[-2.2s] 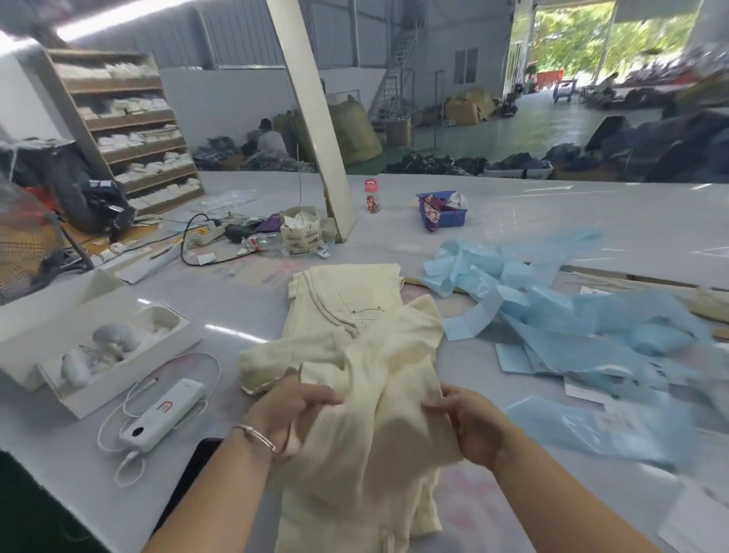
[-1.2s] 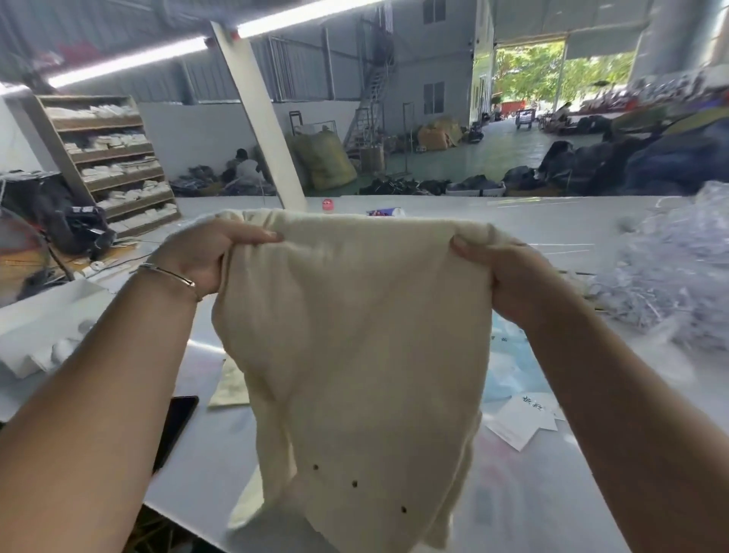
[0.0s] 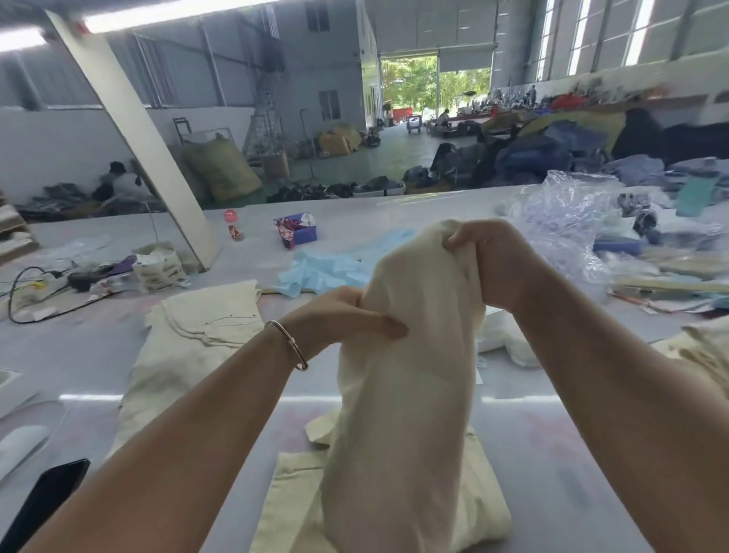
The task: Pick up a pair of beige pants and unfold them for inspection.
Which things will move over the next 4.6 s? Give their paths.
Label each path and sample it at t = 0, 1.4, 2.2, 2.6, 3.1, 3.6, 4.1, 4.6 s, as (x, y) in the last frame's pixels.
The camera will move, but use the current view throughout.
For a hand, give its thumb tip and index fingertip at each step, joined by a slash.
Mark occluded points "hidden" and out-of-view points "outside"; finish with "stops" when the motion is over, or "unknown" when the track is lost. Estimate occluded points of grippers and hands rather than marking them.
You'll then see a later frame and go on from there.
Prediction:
beige pants: (404, 399) (490, 513) (432, 515) (422, 524) (421, 528) (444, 495) stops
light blue backing strip: (430, 353) (430, 353) (430, 353) (430, 353) (430, 353) (430, 353) (430, 353) (434, 376)
left hand: (401, 333)/(404, 321) (365, 462)/(319, 441) (390, 460)/(395, 440) (502, 470)/(500, 472) (515, 487)/(520, 478) (511, 473)/(526, 462) (394, 365)/(391, 361) (425, 337)/(415, 329)
right hand: (449, 249)/(435, 244) (420, 518)/(423, 469) (563, 456)/(570, 440) (509, 489)/(509, 485) (513, 494)/(517, 466) (546, 438)/(547, 450) (436, 380)/(436, 374) (429, 372)/(423, 354)

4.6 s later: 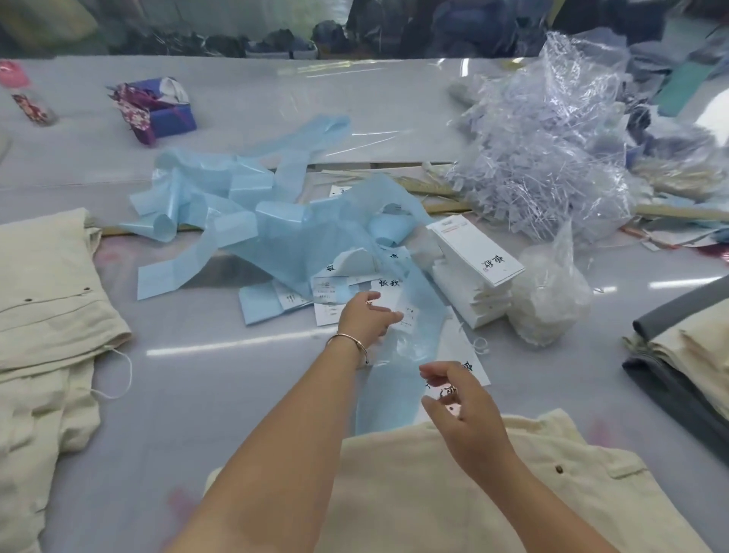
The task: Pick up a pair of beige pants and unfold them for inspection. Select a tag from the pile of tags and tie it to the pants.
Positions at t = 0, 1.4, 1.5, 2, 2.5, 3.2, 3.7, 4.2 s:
light blue backing strip: (401, 348) (368, 372) (370, 373) (371, 405) (377, 417) (236, 394) (225, 377) (225, 377)
small white size sticker: (404, 318) (357, 324) (361, 328) (371, 369) (368, 388) (430, 394) (375, 392) (355, 377)
white hang tag: hidden hidden hidden hidden hidden (413, 420) (413, 420) (406, 390)
left hand: (402, 316)/(382, 298) (350, 286)/(351, 293) (352, 296)/(350, 302) (356, 338)/(350, 343) (353, 359)/(336, 367) (172, 384)/(126, 349) (378, 387)/(384, 387) (348, 388)/(356, 388)
right hand: (427, 399)/(419, 372) (360, 306)/(364, 297) (359, 308)/(363, 300) (357, 352)/(361, 345) (376, 369)/(378, 385) (458, 397)/(454, 392) (389, 383)/(386, 386) (403, 388)/(427, 356)

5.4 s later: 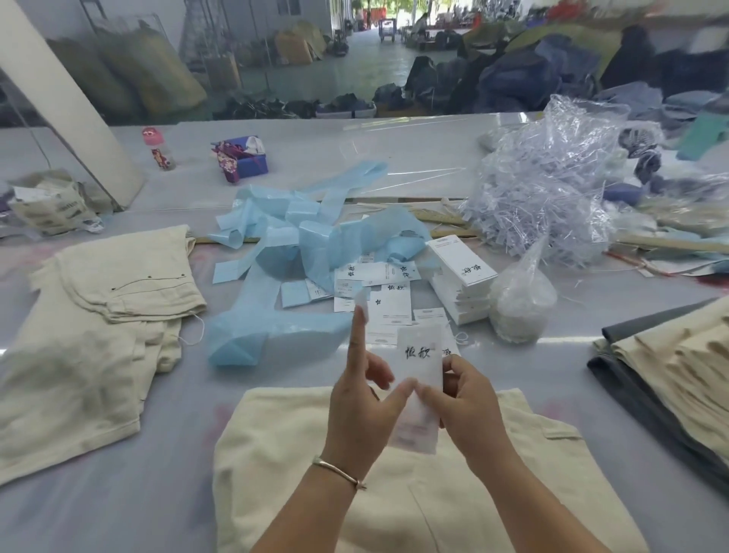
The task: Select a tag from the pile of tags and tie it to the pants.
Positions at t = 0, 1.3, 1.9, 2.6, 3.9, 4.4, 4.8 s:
small white size sticker: (362, 303) (312, 334) (340, 316) (455, 388) (483, 424) (494, 431) (456, 423)
white hang tag: (415, 399) (392, 389) (390, 380) (479, 427) (490, 429) (496, 435) (460, 426)
white hang tag: (419, 376) (437, 332) (417, 328) stops
left hand: (416, 382)/(360, 307) (367, 370)/(311, 320) (390, 359)/(336, 305) (459, 408)/(451, 382) (501, 446)/(429, 356) (492, 452)/(451, 380) (467, 413)/(462, 397)
right hand: (420, 384)/(422, 375) (454, 337)/(437, 311) (420, 358)/(416, 341) (486, 438)/(478, 394) (490, 468)/(493, 382) (505, 413)/(494, 381) (468, 386)/(466, 376)

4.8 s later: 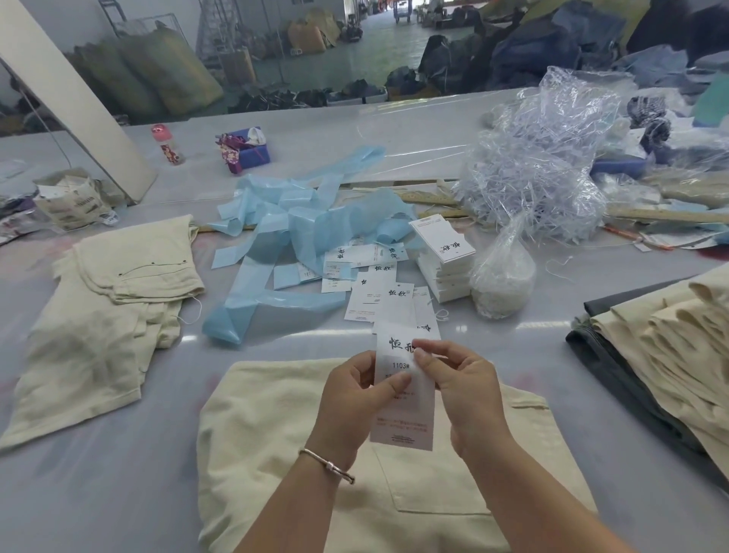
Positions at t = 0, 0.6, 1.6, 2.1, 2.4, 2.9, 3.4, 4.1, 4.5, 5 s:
small white size sticker: (401, 385) (378, 385) (399, 425) (449, 461) (460, 465) (469, 478) (490, 478) (500, 496) (526, 503) (634, 535)
white hang tag: (404, 388) (380, 388) (402, 421) (451, 457) (460, 462) (470, 472) (493, 476) (502, 493) (529, 507) (629, 529)
thin white tag string: (441, 316) (435, 305) (454, 319) (454, 366) (461, 371) (452, 381) (471, 381) (470, 396) (487, 403) (572, 407)
left hand: (410, 376)/(408, 362) (376, 356)/(368, 387) (397, 367)/(398, 372) (439, 383)/(448, 385) (449, 389)/(462, 385) (452, 388)/(469, 400) (449, 397)/(467, 384) (472, 405)/(484, 403) (474, 432)/(499, 413) (590, 429)/(576, 433)
right hand: (415, 351)/(414, 342) (426, 309)/(431, 303) (436, 331)/(438, 322) (456, 370)/(458, 377) (466, 367)/(468, 374) (464, 386)/(467, 392) (484, 378)/(490, 385) (489, 396)/(485, 408) (499, 404)/(500, 415) (589, 417)/(597, 425)

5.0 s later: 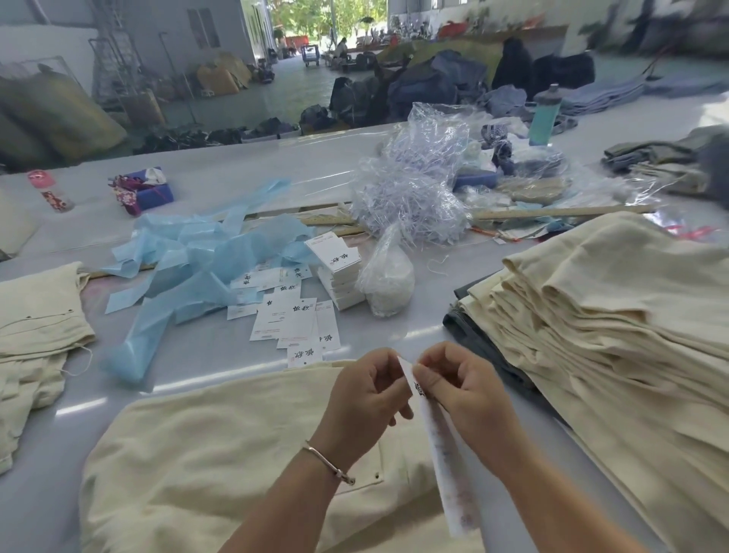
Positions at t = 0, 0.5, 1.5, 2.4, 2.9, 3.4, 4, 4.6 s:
beige pants: (279, 468) (279, 468) (279, 468) (289, 429) (298, 422) stops
small white size sticker: (445, 450) (462, 428) (488, 393) (488, 393) hidden hidden hidden hidden
white hang tag: (443, 447) (446, 332) (494, 397) (494, 397) (483, 399) (483, 399) (490, 369) (486, 368)
thin white tag string: (406, 365) (419, 367) (414, 378) (404, 370) (440, 387) (446, 391) (440, 369) (436, 376)
left hand: (415, 378)/(409, 384) (414, 368)/(415, 370) (411, 371)/(408, 370) (401, 364)/(401, 363) (426, 374)/(425, 369) (438, 378)/(442, 380) (440, 366)/(441, 367) (436, 370)/(438, 377)
right hand: (415, 369)/(417, 373) (420, 369)/(408, 362) (415, 380)/(414, 379) (399, 370)/(403, 366) (450, 404)/(451, 391) (454, 396)/(454, 395) (444, 373)/(443, 366) (440, 380)/(441, 374)

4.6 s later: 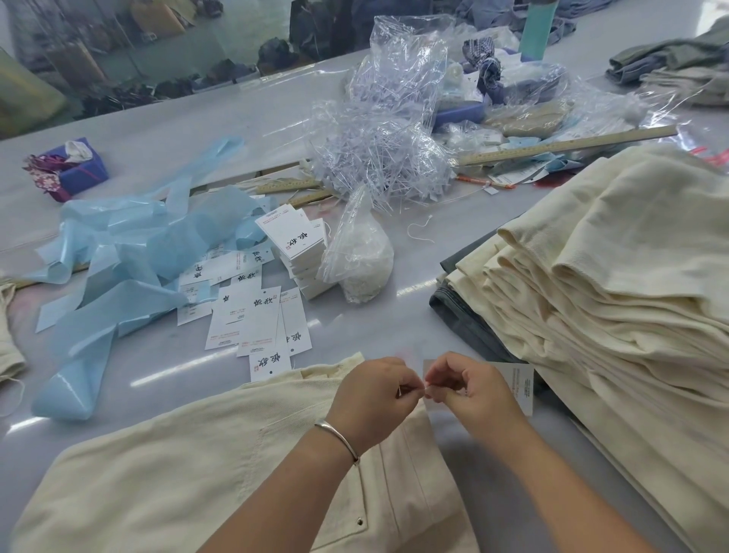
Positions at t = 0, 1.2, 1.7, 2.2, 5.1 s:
beige pants: (251, 473) (251, 473) (239, 534) outside outside
white hang tag: (484, 385) (412, 340) (374, 380) (452, 483) outside
left hand: (421, 382)/(425, 388) (279, 397)/(276, 387) outside outside (651, 129)/(613, 136)
right hand: (427, 390)/(428, 386) (351, 378)/(362, 376) (269, 424)/(296, 388) outside/(322, 414) outside

